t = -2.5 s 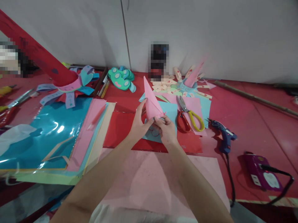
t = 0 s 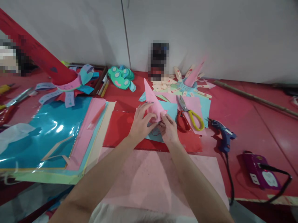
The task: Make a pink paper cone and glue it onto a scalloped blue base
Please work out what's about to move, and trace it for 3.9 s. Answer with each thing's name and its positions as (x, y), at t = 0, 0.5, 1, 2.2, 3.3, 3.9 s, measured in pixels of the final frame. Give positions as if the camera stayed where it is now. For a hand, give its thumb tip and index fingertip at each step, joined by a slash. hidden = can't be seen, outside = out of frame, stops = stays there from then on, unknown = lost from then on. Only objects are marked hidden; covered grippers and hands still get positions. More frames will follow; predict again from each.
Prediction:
left hand: (159, 121)/(155, 120) (156, 118)/(154, 119) (155, 116)/(152, 118) (153, 117)/(152, 118) (158, 119)/(149, 100) (159, 118)/(147, 99)

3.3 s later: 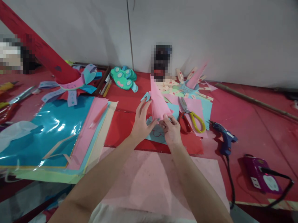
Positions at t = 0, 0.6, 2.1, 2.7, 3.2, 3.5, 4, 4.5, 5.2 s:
pink paper cone: (158, 104) (155, 104) (158, 103) (153, 108) (146, 110) (152, 111) (156, 104) stops
left hand: (160, 119)/(151, 101) (161, 119)/(150, 100) (160, 120)/(152, 104) (152, 113)/(153, 102) (151, 109)/(147, 101) (153, 112)/(142, 99) (162, 123)/(157, 121) (160, 123)/(157, 121) (157, 120)/(157, 120)
right hand: (164, 114)/(166, 118) (162, 116)/(163, 118) (163, 115)/(161, 121) (162, 115)/(161, 120) (162, 115)/(156, 119) (163, 115)/(159, 116) (166, 113)/(163, 117) (167, 113)/(164, 119) (166, 113)/(163, 121)

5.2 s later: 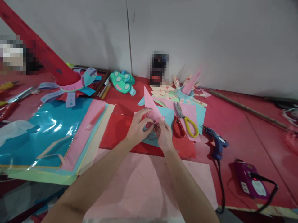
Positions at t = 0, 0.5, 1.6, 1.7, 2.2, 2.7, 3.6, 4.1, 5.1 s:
left hand: (152, 124)/(152, 124) (152, 123)/(150, 125) (154, 125)/(154, 121) (155, 126)/(154, 122) (152, 123)/(152, 123) (151, 121)/(150, 122) (153, 123)/(151, 118) (153, 122)/(145, 105) (154, 122)/(147, 107)
right hand: (160, 118)/(158, 125) (159, 118)/(157, 125) (160, 117)/(159, 119) (160, 118)/(159, 119) (159, 118)/(157, 121) (159, 118)/(155, 122) (157, 119)/(155, 121) (156, 120)/(155, 124) (155, 120)/(155, 120)

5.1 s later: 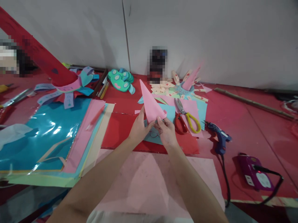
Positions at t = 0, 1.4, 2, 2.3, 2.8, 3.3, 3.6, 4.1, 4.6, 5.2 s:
pink paper cone: (151, 105) (153, 105) (155, 106) (154, 106) (157, 106) stops
left hand: (156, 119)/(148, 105) (160, 123)/(148, 102) (153, 122)/(159, 111) (151, 121)/(157, 108) (154, 122)/(160, 114) (155, 121)/(154, 120) (155, 122)/(154, 120) (155, 122)/(154, 122) stops
right hand: (157, 117)/(157, 117) (162, 115)/(160, 119) (157, 117)/(158, 115) (160, 115)/(160, 115) (160, 116)/(161, 120) stops

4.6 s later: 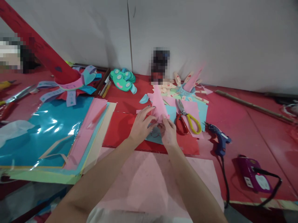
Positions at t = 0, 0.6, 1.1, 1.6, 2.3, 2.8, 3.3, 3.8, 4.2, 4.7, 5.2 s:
pink paper cone: (159, 105) (158, 105) (155, 106) (153, 106) (152, 105) (153, 106) (155, 108) (149, 109) (144, 107) stops
left hand: (157, 122)/(155, 121) (156, 122)/(155, 122) (155, 119)/(154, 121) (153, 118)/(152, 120) (152, 118)/(151, 120) (154, 119)/(153, 117) (149, 115)/(152, 112) (153, 113)/(150, 108) (149, 112)/(143, 106) (149, 112)/(143, 108) (147, 110)/(143, 107)
right hand: (162, 116)/(163, 122) (162, 116)/(163, 123) (161, 116)/(159, 121) (159, 116)/(158, 122) (156, 118)/(156, 122) (158, 117)/(157, 121) (159, 117)/(159, 118) (156, 118)/(154, 118) (150, 122)/(152, 121) (151, 120)/(153, 124) (160, 116)/(151, 123)

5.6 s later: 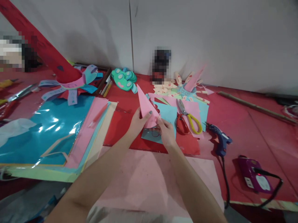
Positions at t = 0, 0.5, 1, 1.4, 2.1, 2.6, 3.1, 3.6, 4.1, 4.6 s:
pink paper cone: (147, 109) (151, 108) (156, 105) (155, 103) (154, 106) (159, 107) (152, 107) (146, 106) (147, 106) (152, 106)
left hand: (151, 111)/(148, 108) (152, 113)/(145, 102) (158, 121)/(156, 119) (154, 118)/(154, 120) (155, 116)/(153, 118) (149, 112)/(147, 105) (155, 114)/(153, 106) (149, 110)/(146, 105) (153, 113)/(147, 107) (159, 120)/(151, 105)
right hand: (158, 117)/(155, 124) (160, 116)/(160, 125) (163, 115)/(163, 123) (162, 115)/(161, 124) (162, 116)/(161, 123) (167, 112)/(165, 116) (165, 112)/(162, 116) (161, 117)/(155, 116) (156, 117)/(157, 124) (157, 117)/(159, 123)

